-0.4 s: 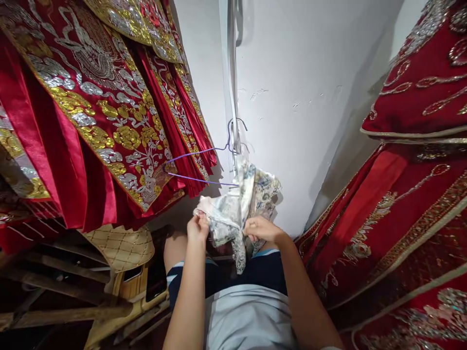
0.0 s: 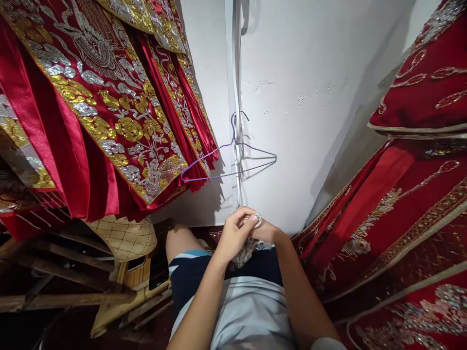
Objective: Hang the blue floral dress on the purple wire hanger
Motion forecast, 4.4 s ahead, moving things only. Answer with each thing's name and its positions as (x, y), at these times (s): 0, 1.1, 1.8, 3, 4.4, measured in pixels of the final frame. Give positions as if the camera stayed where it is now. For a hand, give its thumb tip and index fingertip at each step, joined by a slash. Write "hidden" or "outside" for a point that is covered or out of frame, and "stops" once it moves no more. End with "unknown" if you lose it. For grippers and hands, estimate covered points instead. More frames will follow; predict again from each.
blue floral dress: (247, 245) (230, 221) (236, 215) (240, 203) (195, 257)
purple wire hanger: (232, 158) (232, 158) (244, 161) (236, 150) (182, 226)
left hand: (257, 216)/(258, 219) (192, 211)/(186, 218) (210, 167)/(214, 158) (194, 165)/(195, 156) (212, 183)/(206, 193)
right hand: (236, 233)/(234, 226) (251, 183)/(247, 174) (258, 179)/(263, 188) unknown

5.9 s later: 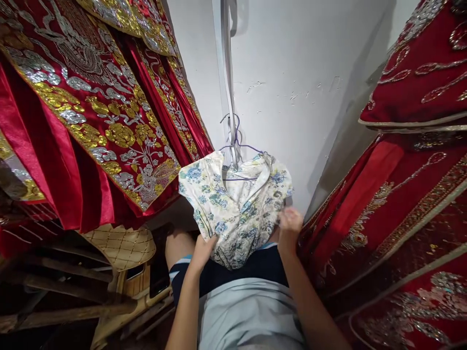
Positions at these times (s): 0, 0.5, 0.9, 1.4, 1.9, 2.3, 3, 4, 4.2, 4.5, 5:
blue floral dress: (235, 206) (223, 201) (223, 201) (239, 192) (235, 194) (237, 203) (238, 195) (263, 250) (272, 255) (251, 244) (220, 217)
left hand: (218, 232)/(218, 229) (225, 240)/(223, 237) (213, 236)/(199, 229) (243, 223)/(239, 229) (250, 229)/(246, 235) (235, 157)/(237, 151) (179, 187)/(183, 180) (254, 225)/(261, 232) (257, 245)/(251, 251) (209, 240)/(208, 230) (177, 196)/(179, 202)
right hand: (280, 208)/(284, 206) (243, 212)/(244, 221) (243, 221)/(241, 226) (238, 194)/(236, 199) (239, 152)/(236, 158) (243, 151)/(240, 157) (250, 199)/(248, 205) (254, 232)/(253, 231) (270, 252)/(276, 249) (268, 225)/(283, 223) (238, 173)/(240, 181)

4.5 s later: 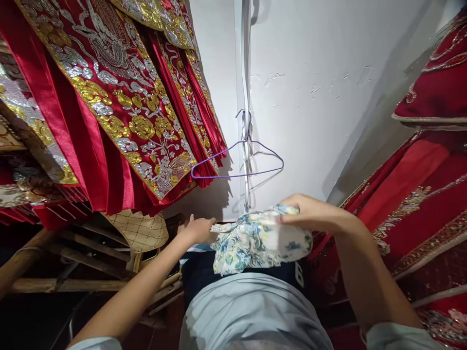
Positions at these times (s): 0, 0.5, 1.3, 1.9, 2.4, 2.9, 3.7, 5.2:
blue floral dress: (259, 241) (230, 212) (241, 210) (246, 204) (258, 193) (251, 201) (246, 200) hidden
purple wire hanger: (239, 159) (239, 159) (261, 153) (251, 151) (253, 142) (249, 143) (246, 143) hidden
left hand: (217, 233)/(217, 224) (190, 189)/(192, 195) (229, 147)/(228, 157) (216, 148)/(211, 158) (221, 151)/(221, 158) (212, 166)/(215, 165) (202, 167)/(197, 160) unknown
right hand: (279, 224)/(296, 223) (250, 170)/(251, 178) (267, 175)/(279, 181) (288, 164)/(284, 158) unknown

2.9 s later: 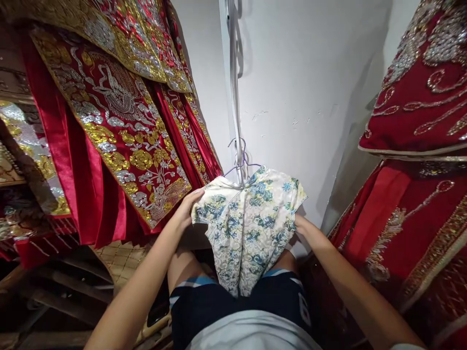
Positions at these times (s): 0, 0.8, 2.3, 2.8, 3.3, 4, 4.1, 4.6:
blue floral dress: (247, 224) (241, 223) hidden (229, 225) (229, 223) (223, 226) (233, 226) (235, 215)
purple wire hanger: (242, 167) (239, 168) hidden hidden (241, 181) stops
left hand: (207, 190)/(210, 189) (198, 191)/(194, 184) unknown
right hand: (277, 203)/(272, 202) (295, 194)/(289, 191) (281, 227)/(268, 224) (255, 238)/(257, 242) (242, 240)/(245, 250) (248, 241)/(250, 248) (248, 244)/(250, 252) (242, 219)/(242, 224)

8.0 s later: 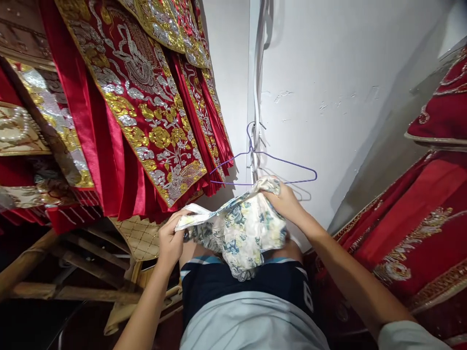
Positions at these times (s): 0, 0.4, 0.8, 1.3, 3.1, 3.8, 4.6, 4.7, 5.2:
blue floral dress: (241, 227) (244, 227) (250, 224) (245, 222) (255, 211) (268, 200) (241, 224) (206, 250) (209, 255)
purple wire hanger: (257, 168) (257, 168) (257, 168) (264, 164) (250, 159) (255, 151) (214, 152) (204, 179) (226, 212)
left hand: (185, 222)/(194, 217) (205, 221)/(205, 229) (208, 190)/(211, 198) (225, 168)/(229, 169) (223, 181)/(214, 168) (234, 158)/(233, 152) (215, 145)/(219, 160) (203, 154)/(218, 167) (250, 165)/(257, 171)
right hand: (263, 192)/(260, 187) (267, 186)/(273, 193) (274, 185)/(286, 190) (271, 187)/(271, 185) unknown

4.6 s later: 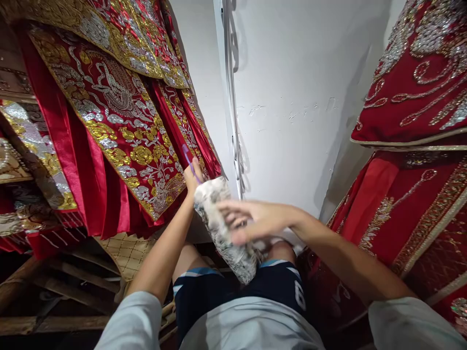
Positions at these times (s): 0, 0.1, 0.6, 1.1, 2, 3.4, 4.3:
blue floral dress: (228, 231) (193, 260) (193, 264) (235, 210) (230, 215) (235, 212) (245, 215)
purple wire hanger: (192, 167) (182, 193) (199, 221) (236, 162) (235, 170) stops
left hand: (198, 159)/(203, 172) (186, 168)/(201, 179) (227, 175)/(234, 181) (194, 205)/(209, 199) (238, 245)/(229, 236) (244, 238)/(244, 240) unknown
right hand: (233, 235)/(213, 210) (226, 243)/(208, 224) (272, 200)/(269, 208) (297, 172)/(293, 177) (243, 227)/(249, 236) (243, 171)/(243, 177) (246, 218)/(250, 223)

